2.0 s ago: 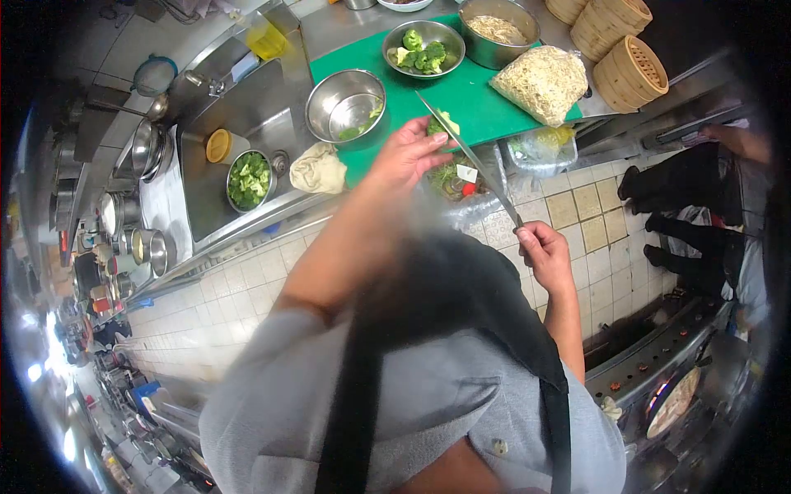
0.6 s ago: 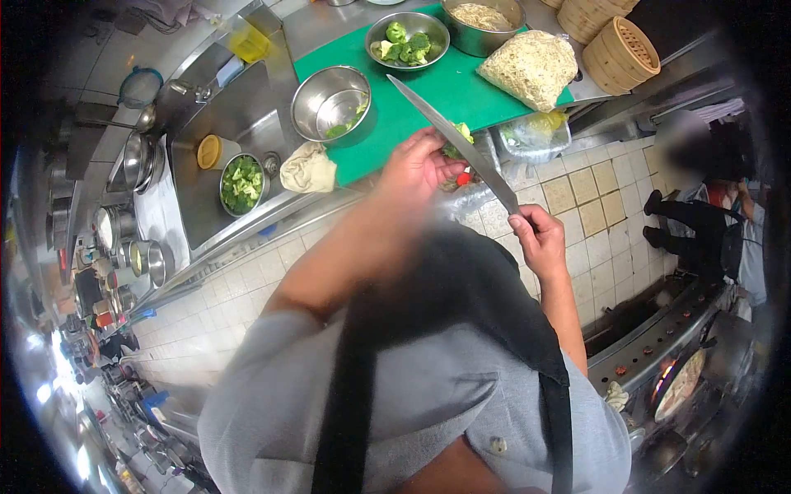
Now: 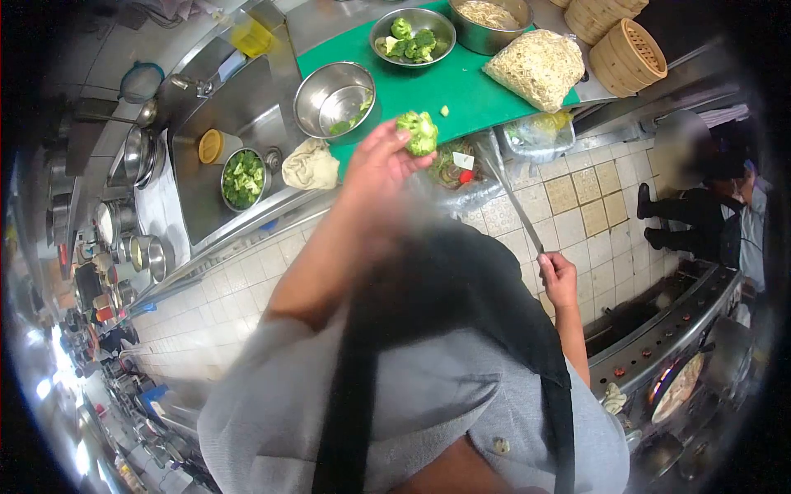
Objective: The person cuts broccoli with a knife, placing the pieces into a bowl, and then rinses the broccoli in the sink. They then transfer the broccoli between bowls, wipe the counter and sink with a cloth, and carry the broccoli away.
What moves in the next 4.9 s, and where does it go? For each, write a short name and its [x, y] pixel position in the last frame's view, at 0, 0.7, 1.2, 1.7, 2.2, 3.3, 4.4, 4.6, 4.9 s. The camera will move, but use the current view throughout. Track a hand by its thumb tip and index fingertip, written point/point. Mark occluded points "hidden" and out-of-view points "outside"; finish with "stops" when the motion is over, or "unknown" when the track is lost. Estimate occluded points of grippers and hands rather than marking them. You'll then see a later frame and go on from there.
long kitchen knife: [515, 206] [529, 158] [543, 180] [526, 167] [524, 162] [486, 143] [496, 176] [514, 199] [518, 189]
broccoli floret: hidden hidden hidden hidden [369, 100] [445, 111] [453, 146] [422, 124] [405, 40]
small broccoli stem scrap: [444, 111] [432, 124] hidden hidden hidden hidden hidden hidden hidden
left hand: [405, 130]/[414, 113] [432, 130]/[429, 117] [369, 81]/[369, 79] [372, 109]/[357, 110] [372, 111]/[358, 101] [438, 117]/[436, 88] [449, 143]/[445, 129] [417, 126]/[409, 112] [406, 46]/[392, 33]
right hand: [540, 254]/[539, 261] [557, 207]/[554, 219] [562, 224]/[557, 234] [552, 219]/[548, 229] [552, 215]/[548, 226] [534, 214]/[531, 221] [530, 233]/[534, 233] [545, 254]/[547, 259] [545, 244]/[545, 250]

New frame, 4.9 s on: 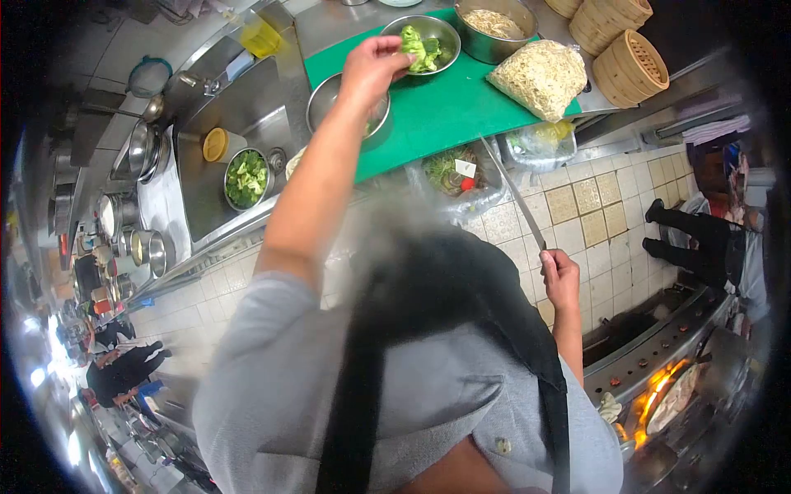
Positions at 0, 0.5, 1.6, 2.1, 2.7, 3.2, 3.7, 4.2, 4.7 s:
long kitchen knife: [518, 198] [519, 203] [504, 171] [476, 149] [481, 167] [511, 243] [518, 236] [522, 220] [459, 151]
broccoli floret: hidden hidden [375, 90] [433, 114] [460, 147] [420, 100] hidden hidden hidden
broccoli floret: hidden hidden hidden [348, 132] [348, 132] [348, 132] [348, 111] [349, 91] [430, 135]
left hand: [412, 53]/[398, 40] [364, 117]/[361, 104] [370, 91]/[366, 79] [434, 118]/[425, 100] [455, 147]/[449, 132] [417, 101]/[411, 87] [351, 126]/[344, 116] [336, 83]/[349, 68] [415, 132]/[426, 110]
right hand: [543, 252]/[543, 259] [542, 251]/[540, 261] [537, 231]/[533, 240] [524, 220]/[525, 224] [518, 232]/[519, 237] [527, 279]/[524, 288] [531, 271]/[527, 283] [533, 247]/[529, 260] [507, 224]/[507, 229]

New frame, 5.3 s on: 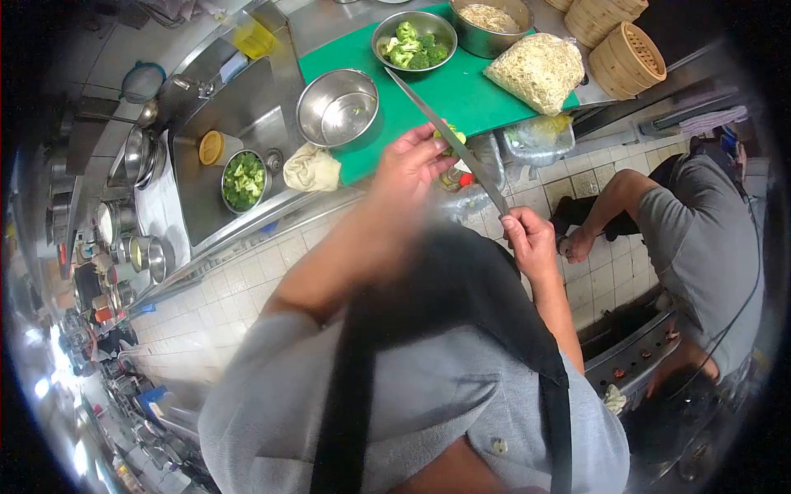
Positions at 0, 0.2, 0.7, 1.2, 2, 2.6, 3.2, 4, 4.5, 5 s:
long kitchen knife: [457, 146] [459, 152] [512, 194] [537, 205] [550, 192] [483, 133] [426, 76] [426, 64] stops
broccoli floret: [450, 140] [451, 144] [419, 113] hidden hidden hidden hidden hidden hidden hidden
left hand: [439, 136]/[445, 120] [437, 139]/[446, 126] [410, 110]/[414, 91] [469, 79]/[467, 59] [472, 128]/[474, 127] [362, 182]/[361, 175] [238, 220]/[239, 215] [243, 265]/[240, 260] [214, 292]/[212, 288] [168, 250]/[166, 243]
right hand: [504, 215]/[508, 220] [503, 218]/[509, 221] [532, 242]/[529, 251] [544, 238]/[539, 247] [557, 250]/[550, 260] [509, 182]/[513, 191] [423, 112]/[434, 105] [357, 140]/[358, 108] [283, 159]/[268, 133] [204, 190]/[199, 167]

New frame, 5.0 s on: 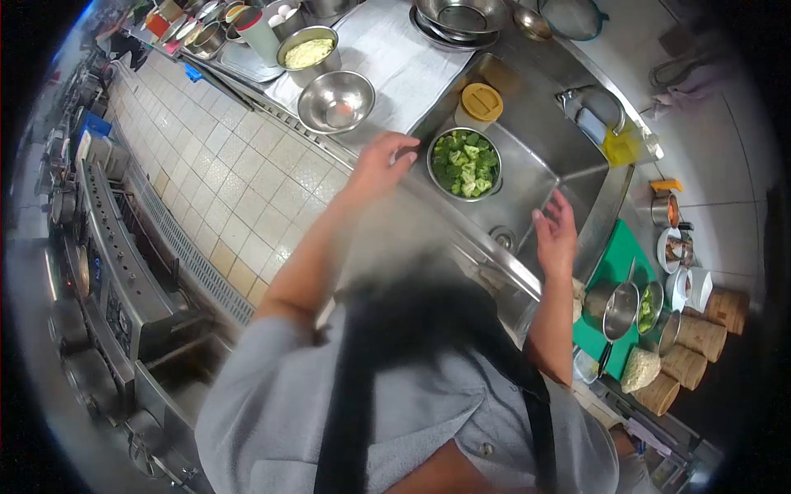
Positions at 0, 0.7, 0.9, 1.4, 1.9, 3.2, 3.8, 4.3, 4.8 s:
steel colander bowl: [461, 11] [461, 11] [462, 18] [528, 123] stops
left hand: [413, 154]/[415, 140] [428, 116]/[418, 80] [426, 118]/[417, 84] unknown
right hand: [537, 211]/[554, 189] [483, 49]/[499, 27] [480, 41]/[489, 25] [541, 174]/[547, 167] [511, 203]/[530, 193] [572, 107]/[559, 115] [585, 122]/[581, 128] [608, 107]/[604, 116] [612, 105]/[589, 102]

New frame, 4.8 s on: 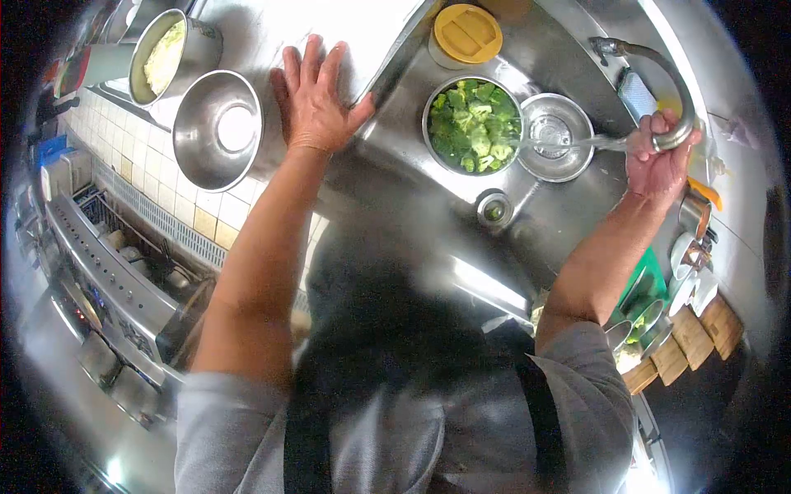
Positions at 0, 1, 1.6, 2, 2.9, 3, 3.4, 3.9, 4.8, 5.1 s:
steel pot of broccoli: [472, 126] [472, 126] [476, 127] [491, 127] [523, 132] stops
steel colander bowl: [554, 137] [553, 147] [495, 211] stops
curved steel faucet: [674, 77] [680, 93] stops
small broccoli floret: hidden hidden hidden hidden hidden hidden [468, 84] [468, 84] [436, 102] hidden
broccoli floret: hidden hidden hidden hidden hidden hidden hidden [473, 85] [450, 104] hidden
right hand: [696, 132]/[661, 106] [515, 175]/[524, 168] [458, 180]/[461, 168] [491, 181]/[502, 165] [498, 134]/[523, 116] [507, 135]/[531, 120] [501, 138]/[518, 127] [492, 142]/[512, 123] [441, 113]/[436, 106] [508, 137]/[525, 119]

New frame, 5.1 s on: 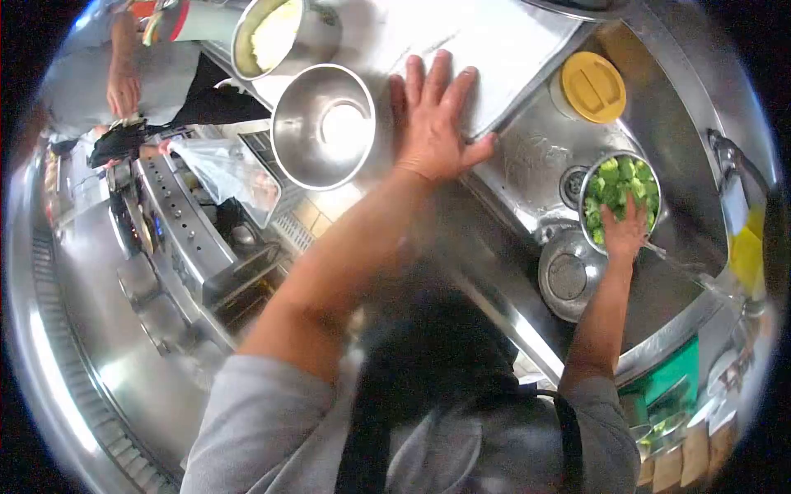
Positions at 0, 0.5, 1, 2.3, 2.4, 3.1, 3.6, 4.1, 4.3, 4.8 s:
steel colander bowl: [573, 274] [573, 274] [573, 274] [573, 274] [574, 276] [549, 242] [611, 273] [641, 328] [628, 342] [618, 321]
broccoli floret: hidden hidden hidden hidden [584, 220] [584, 220] [584, 220] [593, 250] [596, 262] [602, 290]
left hand: [488, 138]/[472, 69] [491, 141]/[471, 70] [492, 144]/[475, 75] [490, 137]/[486, 74] [489, 133]/[483, 70] [487, 133]/[478, 70] [491, 138]/[486, 73] [534, 207]/[537, 197] [492, 199]/[493, 195] [595, 304]/[606, 291]
right hand: [607, 205]/[627, 191] [609, 204]/[624, 194] [593, 209]/[618, 203] [621, 248]/[635, 235] [615, 269]/[625, 264] [565, 260]/[571, 263] [634, 304]/[632, 308] [634, 365]/[666, 346] [619, 390]/[653, 376] [613, 363]/[640, 348]

